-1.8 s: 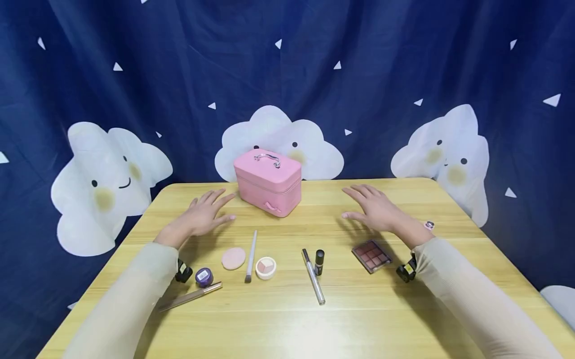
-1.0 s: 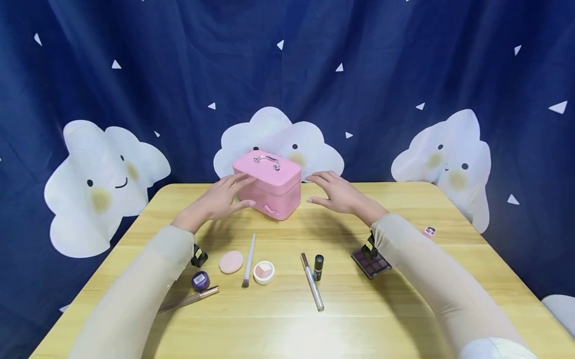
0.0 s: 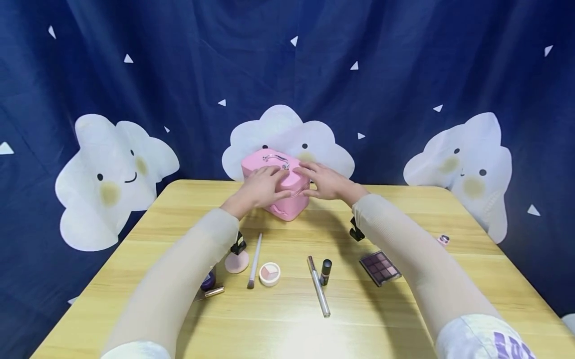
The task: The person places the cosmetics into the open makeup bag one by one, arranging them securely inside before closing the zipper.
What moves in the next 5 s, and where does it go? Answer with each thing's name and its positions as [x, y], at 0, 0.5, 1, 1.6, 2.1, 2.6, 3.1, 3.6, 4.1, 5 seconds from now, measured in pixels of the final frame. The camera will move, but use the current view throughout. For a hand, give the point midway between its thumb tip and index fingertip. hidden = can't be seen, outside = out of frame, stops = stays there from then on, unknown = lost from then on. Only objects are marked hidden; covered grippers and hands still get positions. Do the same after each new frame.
pink makeup case: [278, 184] [281, 186] [286, 187] [294, 193] [309, 200] [331, 209] [340, 217] stops
left hand: [289, 182] [289, 183] [288, 186] [293, 193] [304, 204] [323, 214] [330, 223] [328, 225] [332, 218] [334, 207]
right hand: [296, 181] [298, 182] [298, 184] [308, 191] [323, 203] [346, 217] [353, 229] [349, 228] [344, 221] [351, 202]

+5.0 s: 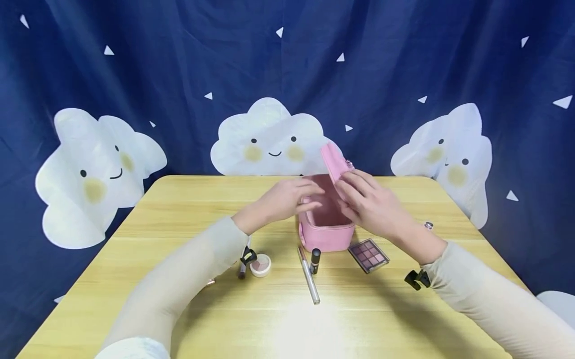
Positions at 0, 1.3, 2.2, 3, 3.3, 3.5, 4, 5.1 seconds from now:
round pink powder puff: [228, 258] [228, 258] [228, 258] [227, 255] [227, 245] [231, 235] [271, 205] [319, 192]
left hand: [321, 198] [308, 234] [242, 245] [228, 259] [227, 249] [231, 238] [274, 207] [322, 192]
right hand: [337, 193] [394, 188] [398, 188] [394, 190] stops

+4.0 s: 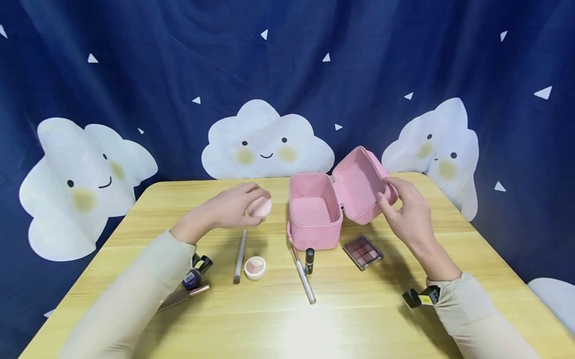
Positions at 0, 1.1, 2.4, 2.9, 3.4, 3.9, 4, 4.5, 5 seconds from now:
round pink powder puff: [261, 206] [309, 192] [315, 202] stops
left hand: [265, 209] [314, 191] [313, 201] [307, 192] [293, 196] [283, 215] [282, 219] [263, 243] [243, 254]

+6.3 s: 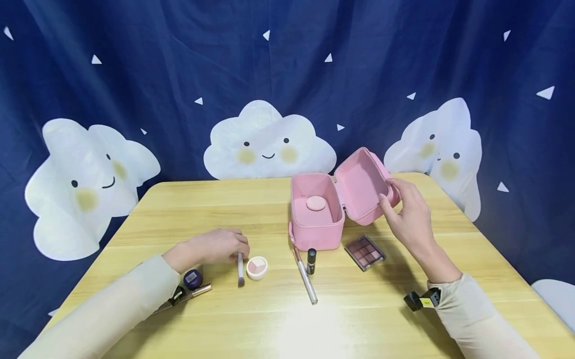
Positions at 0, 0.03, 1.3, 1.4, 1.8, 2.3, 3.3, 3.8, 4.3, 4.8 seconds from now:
white-handled makeup brush: [240, 259] [240, 259] [284, 206] [287, 203] [305, 196] [317, 201] [326, 208] [329, 211] stops
left hand: [237, 260] [237, 259] [281, 204] [286, 202] [303, 195] [315, 201] [327, 214] [328, 216] [322, 212] [309, 218]

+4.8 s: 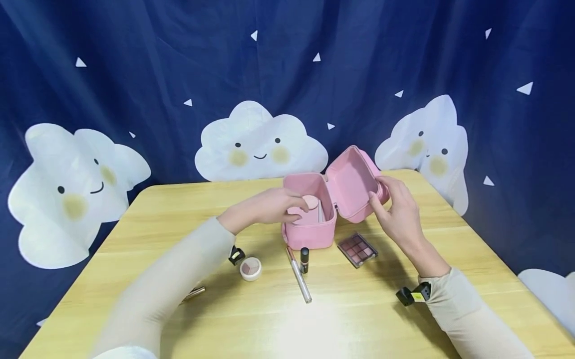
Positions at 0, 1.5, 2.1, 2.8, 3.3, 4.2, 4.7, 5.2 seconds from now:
silver makeup pen: [298, 274] [298, 274] [293, 278] [289, 284] [278, 264] [293, 212] [302, 203] [312, 209]
left hand: [301, 217] [286, 266] [283, 272] [283, 283] [275, 267] [291, 209] [299, 200] [308, 211]

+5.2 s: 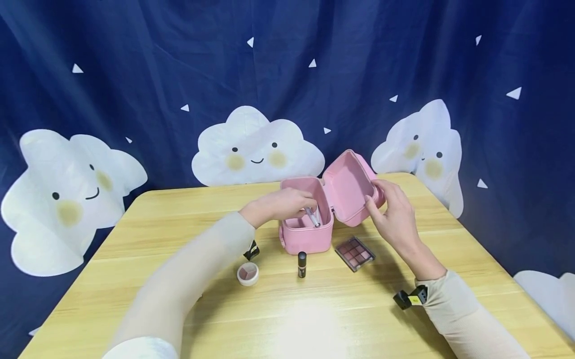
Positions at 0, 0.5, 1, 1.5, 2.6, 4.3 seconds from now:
left hand: [306, 214] [313, 220] [312, 222] [317, 222] [311, 224] [236, 233]

